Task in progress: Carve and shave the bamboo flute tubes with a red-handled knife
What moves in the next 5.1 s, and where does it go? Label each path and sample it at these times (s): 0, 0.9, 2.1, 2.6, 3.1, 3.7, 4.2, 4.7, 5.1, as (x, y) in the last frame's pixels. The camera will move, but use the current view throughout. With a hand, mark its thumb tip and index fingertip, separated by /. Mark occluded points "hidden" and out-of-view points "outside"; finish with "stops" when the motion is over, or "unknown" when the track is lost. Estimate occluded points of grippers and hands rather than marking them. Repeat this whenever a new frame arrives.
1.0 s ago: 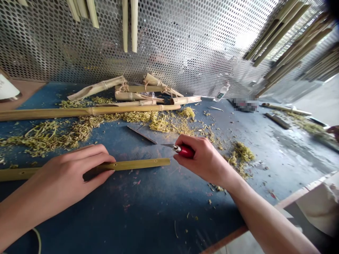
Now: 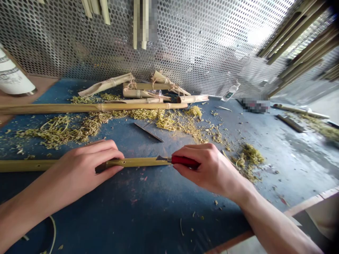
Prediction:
bamboo flute tube with holes: (127, 163) (126, 163) (127, 163) (127, 163) (127, 162) (144, 162) (143, 161) (135, 163) (134, 163)
left hand: (120, 162)/(122, 162) (121, 162)/(121, 164) (119, 162)/(119, 165) (120, 162)/(119, 165) (121, 162)/(120, 164) (124, 166)/(140, 160) (126, 164)/(141, 162) (132, 163)/(133, 163) (130, 165)/(130, 167)

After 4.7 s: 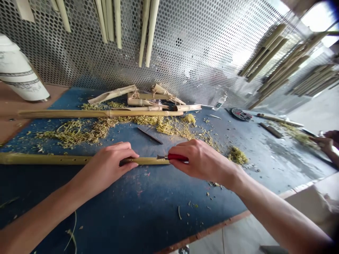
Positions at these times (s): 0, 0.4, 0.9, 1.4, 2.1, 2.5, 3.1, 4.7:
left hand: (138, 160)/(138, 161) (137, 162)/(136, 164) (137, 162)/(136, 163) (138, 161)/(136, 163) (137, 162)/(136, 164) (138, 162)/(133, 165) stops
right hand: (172, 159)/(175, 165) (170, 160)/(172, 163) (169, 158)/(171, 161) (173, 158)/(174, 163) (173, 159)/(173, 164) (171, 159)/(174, 164) (172, 162)/(172, 158) (171, 157)/(170, 150)

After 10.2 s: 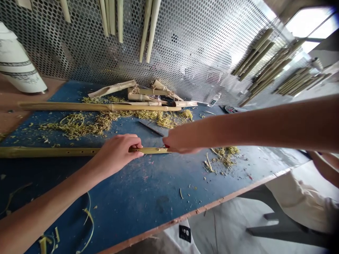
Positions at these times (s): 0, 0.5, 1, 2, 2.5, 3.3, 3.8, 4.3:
red-handled carving knife: (167, 146) (164, 146) (179, 144) (180, 148) (177, 151) (178, 149) stops
right hand: (160, 146)/(163, 144) (156, 146)/(161, 144) (170, 136)/(176, 148) (176, 151)/(174, 149) (176, 154)/(177, 154) (175, 153)/(175, 153) (173, 151)/(173, 151) (170, 151)/(171, 150)

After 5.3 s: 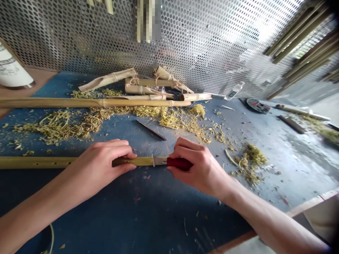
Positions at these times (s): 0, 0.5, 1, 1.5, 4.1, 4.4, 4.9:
red-handled carving knife: (175, 162) (175, 162) (177, 179) (178, 165) (180, 171) (186, 166) (183, 166)
right hand: (176, 165)/(177, 166) (171, 165)/(174, 166) (172, 180)/(173, 180) (178, 166)/(173, 169) (173, 153)/(180, 173) (185, 167)/(182, 166) (178, 166)/(175, 167)

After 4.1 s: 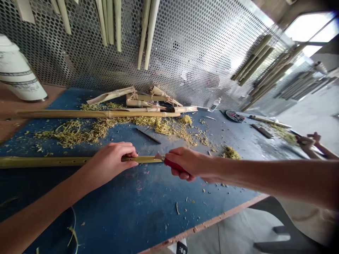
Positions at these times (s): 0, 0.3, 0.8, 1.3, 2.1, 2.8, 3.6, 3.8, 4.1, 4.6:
red-handled carving knife: (172, 164) (176, 161) (174, 161) (175, 164) (169, 161) (171, 160) (172, 160) (172, 160) (167, 160) (165, 162)
left hand: (136, 160)/(130, 164) (138, 160)/(131, 164) (136, 158)/(132, 163) (136, 156)/(132, 163) (136, 158)/(131, 162) (135, 160)/(130, 162) (134, 159)/(129, 162) (134, 159)/(129, 162) (135, 160)/(129, 162) (128, 160)/(125, 162)
right hand: (167, 151)/(172, 166) (176, 160)/(174, 161) (171, 161)/(168, 163) (171, 164)/(166, 164) (169, 162)/(166, 162) (163, 162)/(161, 159) (166, 160)/(165, 160) (165, 161)/(164, 160) (161, 161)/(160, 160) (160, 162)/(159, 160)

